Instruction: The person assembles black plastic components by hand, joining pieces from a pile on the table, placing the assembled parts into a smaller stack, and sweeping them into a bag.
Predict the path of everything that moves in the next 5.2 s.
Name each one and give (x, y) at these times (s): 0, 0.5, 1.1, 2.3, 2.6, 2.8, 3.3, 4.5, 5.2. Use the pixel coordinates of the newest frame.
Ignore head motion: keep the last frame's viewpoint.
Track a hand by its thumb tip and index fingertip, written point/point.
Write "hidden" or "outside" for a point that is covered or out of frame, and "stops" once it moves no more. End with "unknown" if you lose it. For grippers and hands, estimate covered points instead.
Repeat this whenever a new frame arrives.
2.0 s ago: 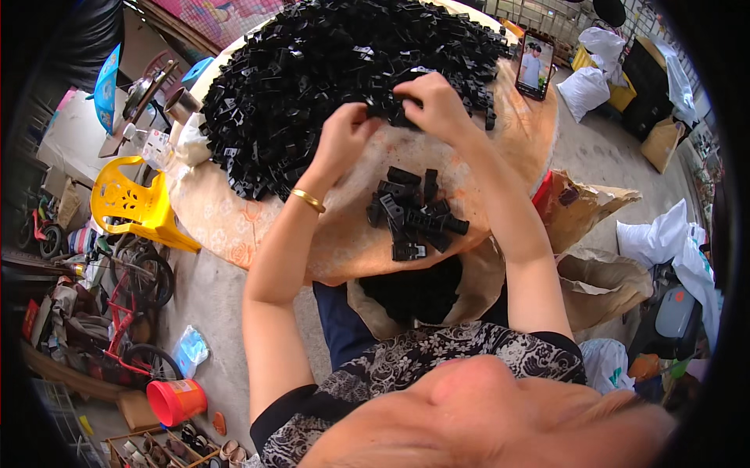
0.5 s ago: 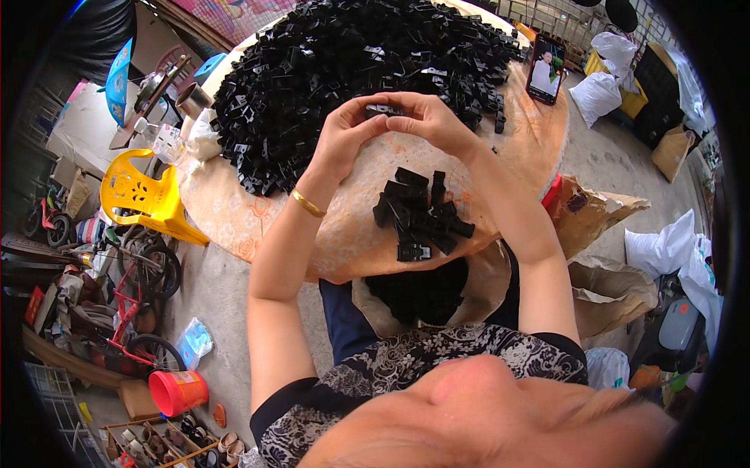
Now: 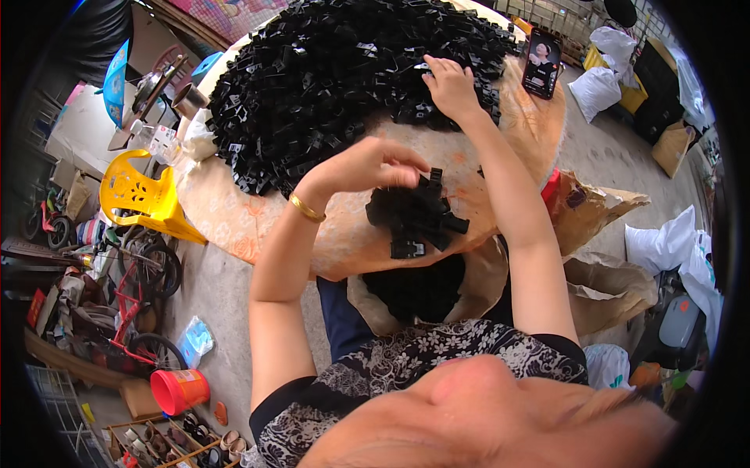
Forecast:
black plastic clip: hidden (393, 105) (368, 118) hidden hidden hidden hidden hidden hidden
left hand: (413, 176)/(420, 161) (398, 121)/(391, 106) (368, 115)/(372, 107) (364, 129)/(357, 117) (371, 128)/(363, 109) (372, 124)/(368, 107) (375, 119)/(367, 103) (356, 140)/(341, 134) (354, 106)/(342, 102)
right hand: (422, 71)/(423, 58) (410, 81)/(404, 65) (377, 125)/(360, 99) (389, 119)/(383, 112) (385, 106)/(379, 108) (384, 100)/(378, 102) (379, 116)/(383, 114) (388, 93)/(394, 83) (390, 94)/(388, 84)

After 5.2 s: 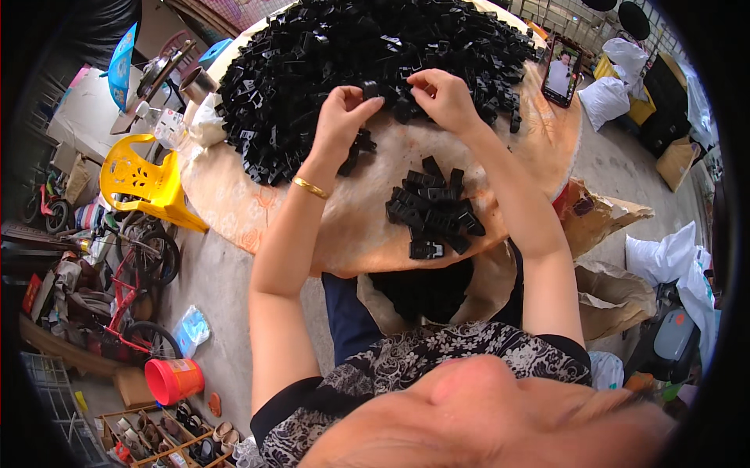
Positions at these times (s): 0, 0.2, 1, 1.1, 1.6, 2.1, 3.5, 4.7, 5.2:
black plastic clip: (369, 92) (351, 88) (388, 106) (389, 107) (376, 102) (391, 100) hidden hidden hidden
black plastic clip: hidden hidden hidden hidden hidden hidden hidden (378, 93) (398, 117)
left hand: (377, 100)/(364, 95) (366, 93)/(351, 79) (383, 116)/(383, 100) (383, 116)/(383, 101) (370, 100)/(366, 83) (391, 112)/(392, 92) (386, 127)/(395, 113) (382, 102)/(375, 83) (404, 130)/(407, 108)
right hand: (413, 90)/(412, 80) (403, 101)/(408, 88) (402, 108)/(397, 112) (403, 109)/(398, 112) (401, 100)/(393, 92) (404, 101)/(392, 91) (428, 62)/(435, 61) (390, 112)/(396, 103) (409, 120)/(400, 92)

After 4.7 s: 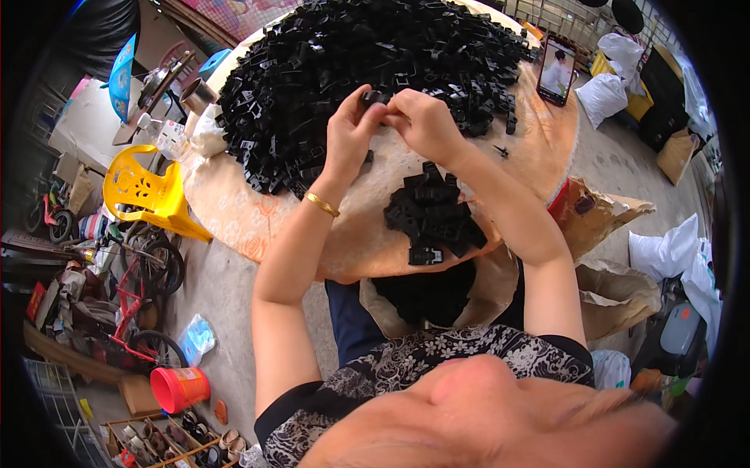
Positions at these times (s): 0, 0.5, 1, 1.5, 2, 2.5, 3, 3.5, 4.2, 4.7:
black plastic clip: (375, 98) (395, 122) (399, 171) stops
black plastic clip: hidden hidden hidden (384, 129) (382, 123) (380, 120) (381, 108) (389, 108) (386, 107) (383, 114)
left hand: (379, 107)/(372, 89) (402, 135)/(404, 112) (374, 142)/(387, 126) (374, 136)/(377, 123) (381, 132)/(380, 117) (382, 121)/(380, 110) (367, 113)/(366, 99) (375, 113)/(376, 98) (379, 119)/(380, 95) (388, 116)/(383, 91)
right hand: (387, 117)/(393, 107) (406, 124)/(397, 97) (441, 69)/(440, 56) (398, 132)/(388, 122) (385, 137)/(386, 123) (384, 136)/(374, 106) (400, 117)/(395, 93) (394, 118)/(387, 97) (393, 127)/(388, 108) (391, 132)/(389, 118)

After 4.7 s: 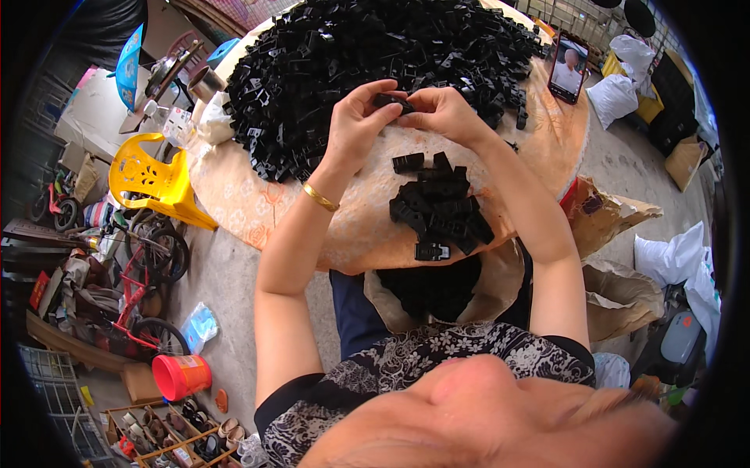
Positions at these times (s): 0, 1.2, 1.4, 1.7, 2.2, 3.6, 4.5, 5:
black plastic clip: (393, 104) (408, 161) (408, 161) (408, 161) hidden hidden hidden hidden
black plastic clip: hidden (401, 105) (404, 107) (407, 108) (421, 168) hidden hidden hidden
black plastic clip: hidden hidden hidden hidden hidden (398, 105) (434, 171) hidden
left hand: (398, 106)/(394, 82) (396, 114)/(395, 93) (398, 115)/(399, 95) (408, 119)/(401, 88) (435, 185)/(441, 169) (400, 118)/(395, 90) (435, 184)/(456, 157) (402, 109)/(396, 99)
right hand: (401, 123)/(399, 109) (407, 116)/(404, 95) (406, 109)/(405, 93) (409, 102)/(408, 93) (458, 66)/(461, 57) (414, 107)/(407, 103) (434, 84)/(426, 58) (441, 62)/(445, 56)

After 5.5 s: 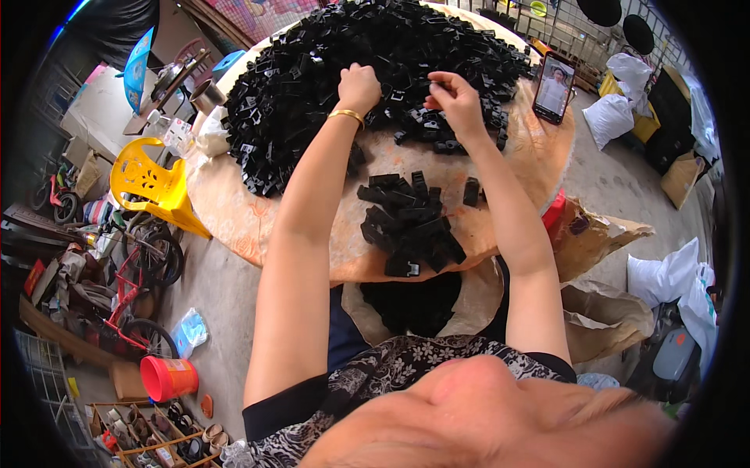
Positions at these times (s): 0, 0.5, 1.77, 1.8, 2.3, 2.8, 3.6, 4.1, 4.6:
black plastic clip: hidden (388, 109) (415, 183) (414, 191) hidden hidden hidden hidden hidden
black plastic clip: hidden hidden hidden hidden (393, 130) (380, 113) (388, 116) (379, 124) (387, 179)
left hand: (377, 85)/(369, 77) (387, 118)/(390, 108) (419, 195)/(424, 167) (424, 212)/(432, 183) (388, 144)/(390, 121) (372, 120)/(376, 103) (381, 126)/(378, 106) (373, 123)/(378, 101) (386, 121)/(392, 118)
right hand: (432, 84)/(427, 75) (393, 112)/(392, 99) (407, 112)/(400, 91) (405, 110)/(400, 85) (396, 107)/(393, 91) (392, 108)/(389, 103) (396, 116)/(398, 116) (392, 106)/(380, 109) (409, 141)/(401, 131)

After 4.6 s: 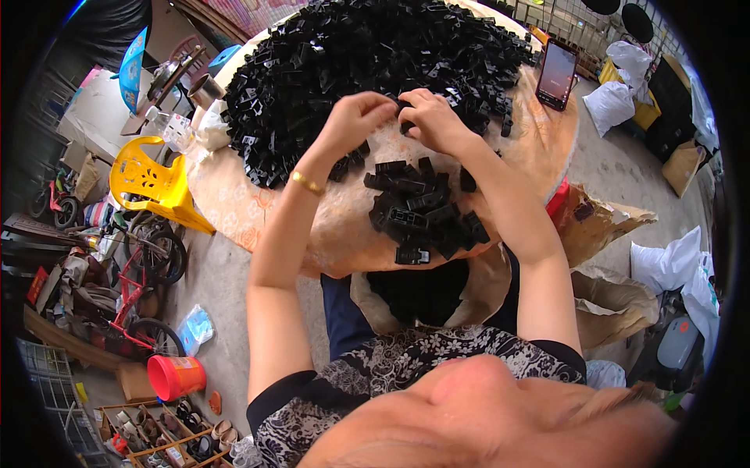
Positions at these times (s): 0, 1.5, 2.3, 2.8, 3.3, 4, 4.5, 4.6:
black plastic clip: (403, 115) (416, 148) (416, 148) (416, 148) hidden hidden hidden hidden
black plastic clip: hidden (403, 94) (395, 100) (388, 118) (407, 171) hidden hidden hidden
left hand: (388, 109)/(394, 106) (393, 108)/(393, 93) (371, 92)/(388, 98) (386, 109)/(396, 114) (405, 189)/(422, 171) (389, 110)/(398, 100) (382, 111)/(380, 94) (382, 110)/(378, 92)
right hand: (411, 129)/(403, 119) (400, 97)/(402, 80) (407, 104)/(399, 83) (395, 127)/(382, 112) (413, 144)/(417, 127) (421, 75)/(413, 76) (398, 94)/(386, 95) (398, 94)/(388, 98)

